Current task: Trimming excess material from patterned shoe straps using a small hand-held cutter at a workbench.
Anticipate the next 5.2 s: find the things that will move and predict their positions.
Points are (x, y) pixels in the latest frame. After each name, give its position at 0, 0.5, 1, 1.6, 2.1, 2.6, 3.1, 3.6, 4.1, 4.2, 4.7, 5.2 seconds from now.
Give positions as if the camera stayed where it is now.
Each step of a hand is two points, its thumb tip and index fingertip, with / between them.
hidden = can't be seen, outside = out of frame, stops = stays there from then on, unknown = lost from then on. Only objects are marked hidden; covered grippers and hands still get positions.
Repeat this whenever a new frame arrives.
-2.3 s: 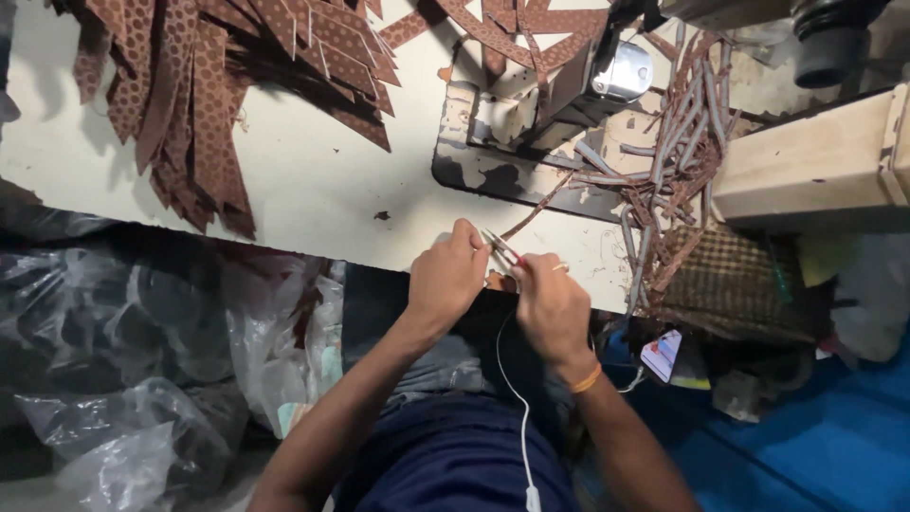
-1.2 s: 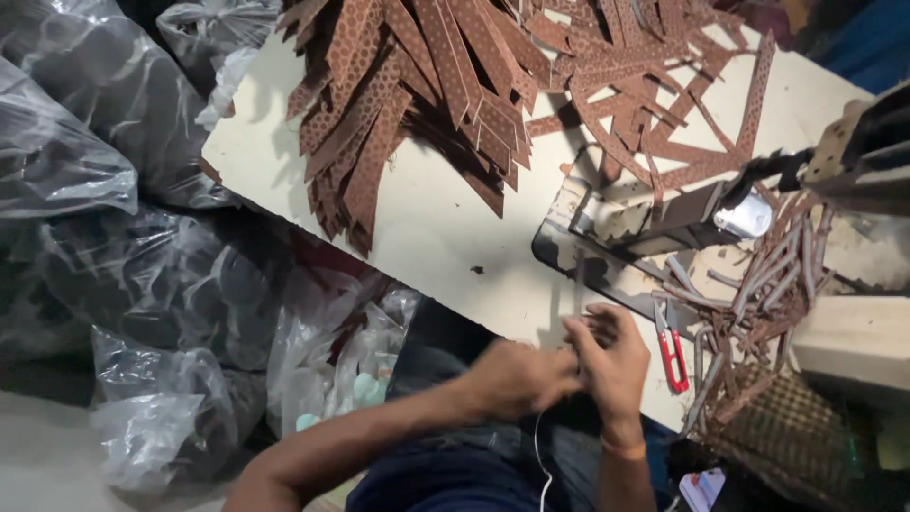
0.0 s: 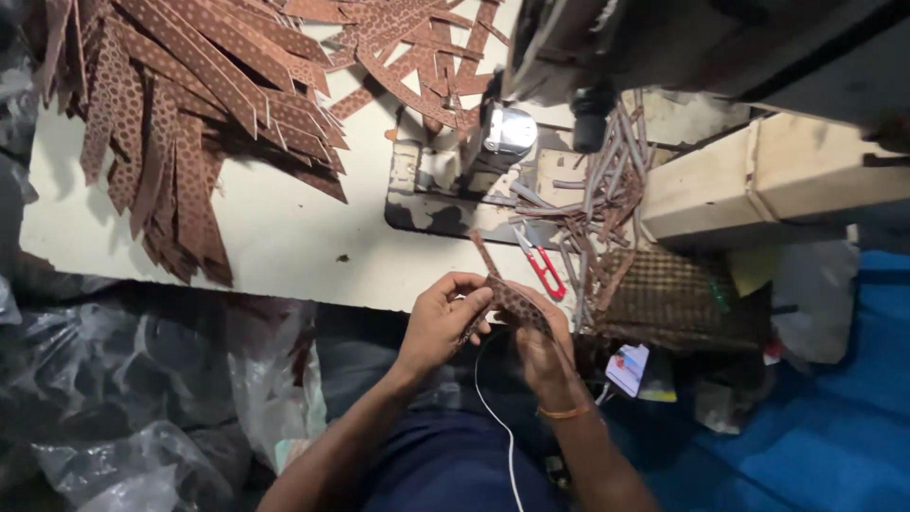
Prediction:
narrow brown strip: (488, 262) (516, 265) (500, 255) (471, 244) (496, 261) (497, 267) (503, 274) (487, 262) (499, 218) (496, 202) (466, 165) (473, 144)
wide brown patterned strap: (515, 302) (518, 292) (502, 270) (504, 292) (509, 292) (506, 318) (512, 328) (500, 310) (519, 250) (526, 224) (496, 141) (493, 108)
left hand: (484, 294)/(488, 287) (487, 284)/(490, 280) (470, 266)/(476, 264) (471, 276)/(480, 270) (480, 284)/(493, 273) (489, 312)/(495, 296) (491, 314)/(489, 303) (483, 300)/(475, 288) (500, 226)/(475, 193) (506, 195)/(482, 168) (487, 132)/(478, 126) (488, 133)/(480, 96)
right hand: (515, 315)/(500, 284) (523, 311)/(501, 302) (509, 302)/(499, 289) (484, 296)/(478, 273) (518, 290)/(516, 283) (503, 282)/(498, 273) (508, 270)/(530, 257) (509, 262)/(515, 247) (495, 276)/(523, 223) (503, 240)/(524, 192) (489, 170)/(502, 127) (492, 140)/(504, 102)

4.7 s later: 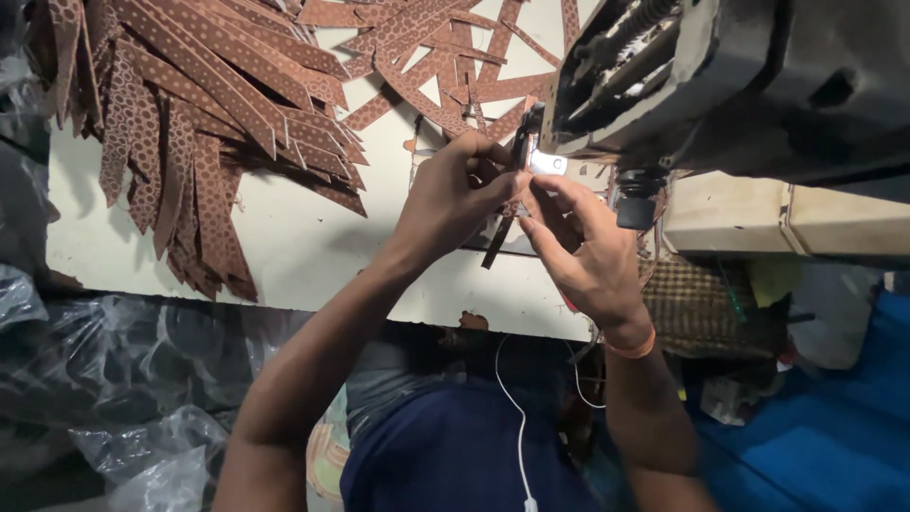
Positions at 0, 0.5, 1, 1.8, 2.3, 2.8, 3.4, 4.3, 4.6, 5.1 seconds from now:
red thread snips: (563, 283) (563, 283) (563, 283) (563, 277) (540, 287) (505, 238) (509, 265) (510, 274) stops
narrow brown strip: (505, 225) (513, 206) (519, 206) (583, 181) (583, 181) (583, 181) (583, 181) (512, 130) (510, 122) (539, 183)
wide brown patterned strap: (533, 196) (533, 167) (536, 167) (561, 229) (561, 229) (561, 229) (561, 229) (486, 130) (486, 120) (502, 103)
curved brown patterned strap: (434, 114) (434, 114) (434, 114) (434, 114) (475, 141) (472, 160) (355, 2) hidden hidden hidden
left hand: (519, 176)/(508, 166) (522, 178)/(512, 138) (524, 175)/(517, 131) (485, 214)/(464, 176) (479, 206)/(451, 156) (462, 224)/(460, 207) (349, 114)/(320, 47) (509, 201)/(516, 158) (515, 194)/(517, 151) (495, 145)/(514, 144)
right hand: (524, 222)/(538, 179) (529, 194)/(542, 157) (532, 188)/(547, 156) (569, 294)/(580, 276) (560, 283)/(537, 293) (517, 230)/(502, 252) (505, 271)/(514, 264) (556, 226)/(547, 176) (573, 238)/(577, 194) (789, 287)/(777, 275)

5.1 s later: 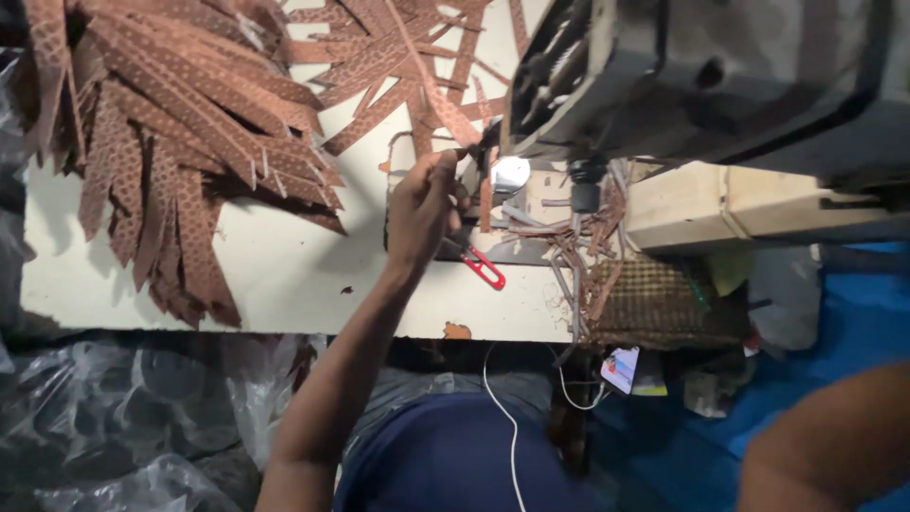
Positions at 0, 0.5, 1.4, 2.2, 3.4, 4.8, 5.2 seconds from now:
red thread snips: (479, 266) (479, 266) (479, 266) (479, 266) (446, 328) (461, 316) (462, 317)
narrow brown strip: (486, 185) (443, 134) (451, 161) (451, 161) hidden hidden hidden
wide brown patterned strap: (452, 121) (406, 112) (400, 158) stops
narrow brown strip: hidden hidden (612, 222) (508, 313) (445, 292) stops
left hand: (449, 159)/(467, 158) (421, 124)/(433, 142) (511, 267)/(516, 264) (491, 323)/(487, 317) (419, 311)/(408, 314) stops
right hand: (721, 267)/(710, 258) (644, 221)/(647, 215) (604, 226)/(620, 209) (529, 307)/(534, 288) (459, 326)/(463, 325) (467, 320)/(472, 317) (467, 321)/(473, 321)

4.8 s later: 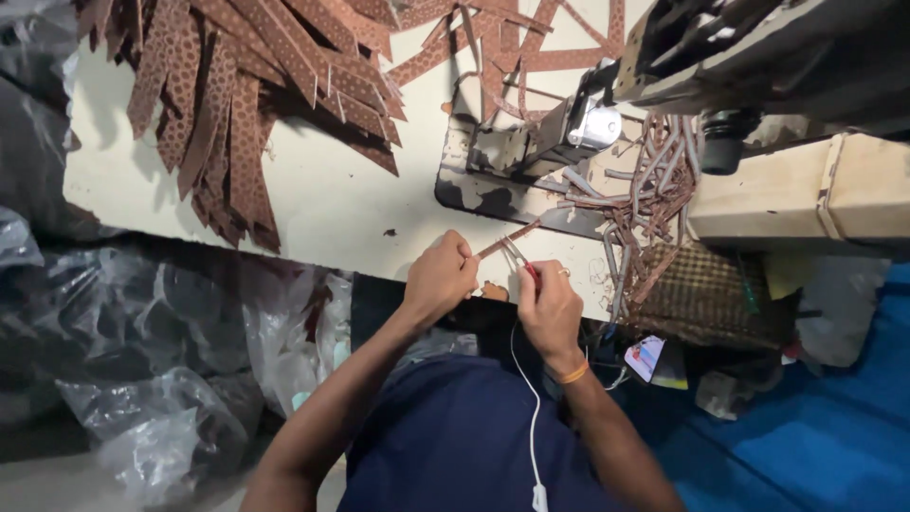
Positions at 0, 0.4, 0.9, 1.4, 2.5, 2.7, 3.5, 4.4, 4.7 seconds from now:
red thread snips: (523, 265) (522, 266) (507, 274) (504, 277) (574, 249) stops
narrow brown strip: (506, 239) (504, 240) (505, 237) (505, 240) (519, 229) (526, 230) (518, 230) (541, 260) (546, 268)
wide brown patterned strap: hidden hidden hidden hidden hidden hidden (558, 290) (548, 296) (549, 325)
left hand: (473, 257)/(464, 256) (473, 257)/(464, 258) (475, 255)/(463, 256) (471, 255)/(463, 256) outside outside (515, 263)/(524, 251) (531, 302)/(544, 286) (529, 310)/(537, 289)
right hand: (524, 271)/(530, 269) (523, 272)/(529, 273) (514, 281)/(519, 281) (511, 286)/(516, 283) (520, 252)/(511, 239) (532, 253)/(528, 243) (526, 285)/(516, 260) (546, 281)/(540, 267) (550, 284)/(546, 274)

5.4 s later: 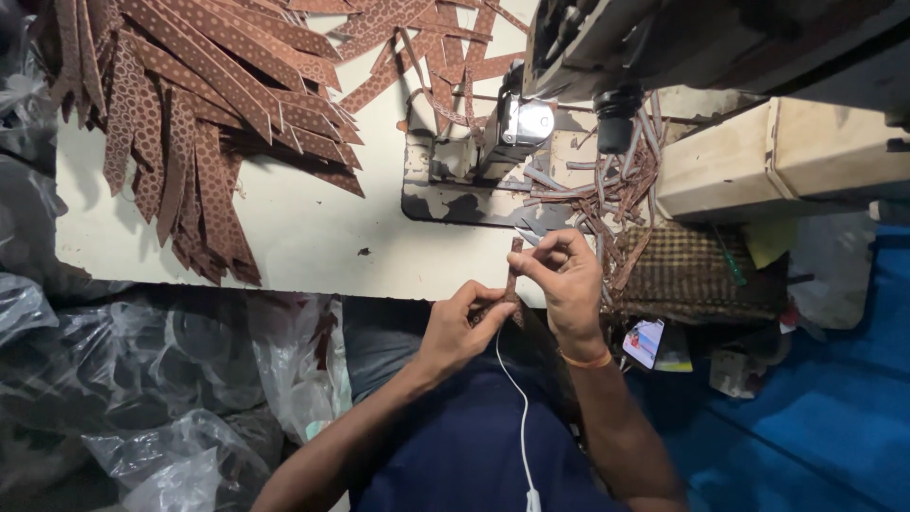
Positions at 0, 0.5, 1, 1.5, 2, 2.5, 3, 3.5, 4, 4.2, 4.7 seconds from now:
red thread snips: (530, 235) (530, 235) (530, 235) (530, 235) (530, 235) (530, 235) (530, 235) (530, 235) (543, 240) (537, 242) (533, 269)
wide brown patterned strap: (437, 104) (437, 104) (437, 104) (437, 104) (437, 104) (437, 104) (437, 104) (437, 104) (437, 104) (437, 104) (439, 126)
narrow brown strip: (513, 267) (509, 266) (502, 252) (524, 169) (483, 157) (468, 129) (476, 125) (485, 133) (543, 103) stops
wide brown patterned strap: (515, 310) (512, 306) (510, 275) (548, 189) (511, 132) (498, 110) (498, 88) (511, 93) (524, 157) stops
left hand: (508, 309)/(500, 297) (502, 304)/(499, 294) (496, 268)/(474, 234) (530, 170)/(502, 141) (507, 131)/(480, 115) (499, 110)/(482, 104) (502, 115)/(483, 71) (488, 123)/(484, 82) (512, 174)/(469, 113) (508, 183)/(476, 125) (422, 163)/(419, 162)
right hand: (516, 260)/(539, 247) (515, 255)/(538, 246) (509, 287)/(509, 266) (537, 210)/(558, 178) (512, 175)/(528, 139) (505, 149)/(515, 114) (510, 119)/(517, 88) (522, 150)/(528, 104) (548, 253)/(557, 232) (541, 257)/(551, 235) (542, 236)/(522, 243)

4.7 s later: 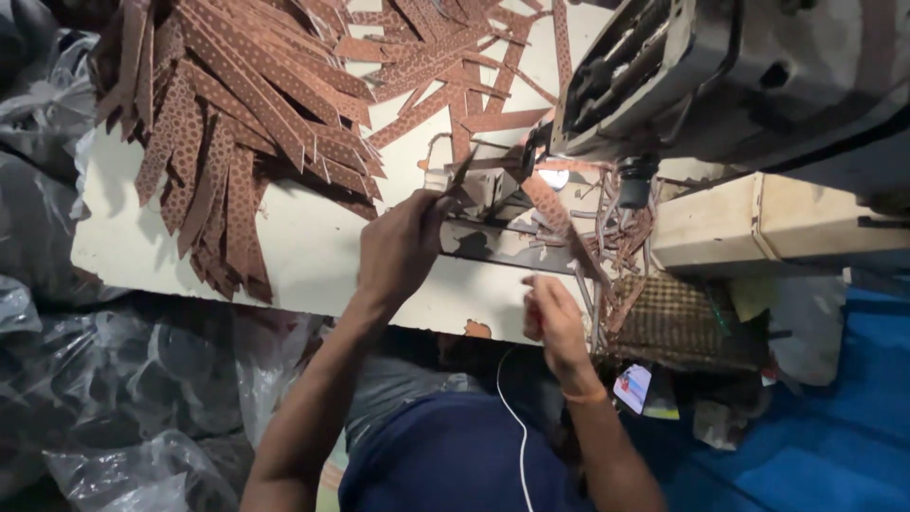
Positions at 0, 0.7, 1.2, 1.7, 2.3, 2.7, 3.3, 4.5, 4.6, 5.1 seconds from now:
red thread snips: (537, 306) (490, 232) (522, 230) (522, 230) (522, 230) (522, 230) (522, 230) (495, 308) (494, 314) (513, 303)
wide brown patterned strap: (462, 171) (349, 124) hidden hidden hidden hidden hidden hidden hidden hidden
narrow brown strip: (572, 165) (572, 165) (546, 134) (523, 106) (533, 180) (492, 126) (486, 159) stops
wide brown patterned strap: (555, 210) (555, 210) (520, 160) (500, 130) (505, 104) (453, 71) (458, 153) stops
narrow brown strip: hidden hidden hidden hidden hidden hidden (648, 196) (492, 283) stops
left hand: (447, 202)/(443, 200) (359, 169)/(361, 151) (508, 194)/(512, 165) (520, 189)/(522, 152) (515, 163)/(525, 154) (481, 84)/(486, 109) (544, 245)/(543, 241) (461, 300)/(449, 296) stops
right hand: (545, 276)/(526, 281) (498, 236)/(481, 242) (543, 221)/(555, 193) (555, 211)/(548, 164) unknown

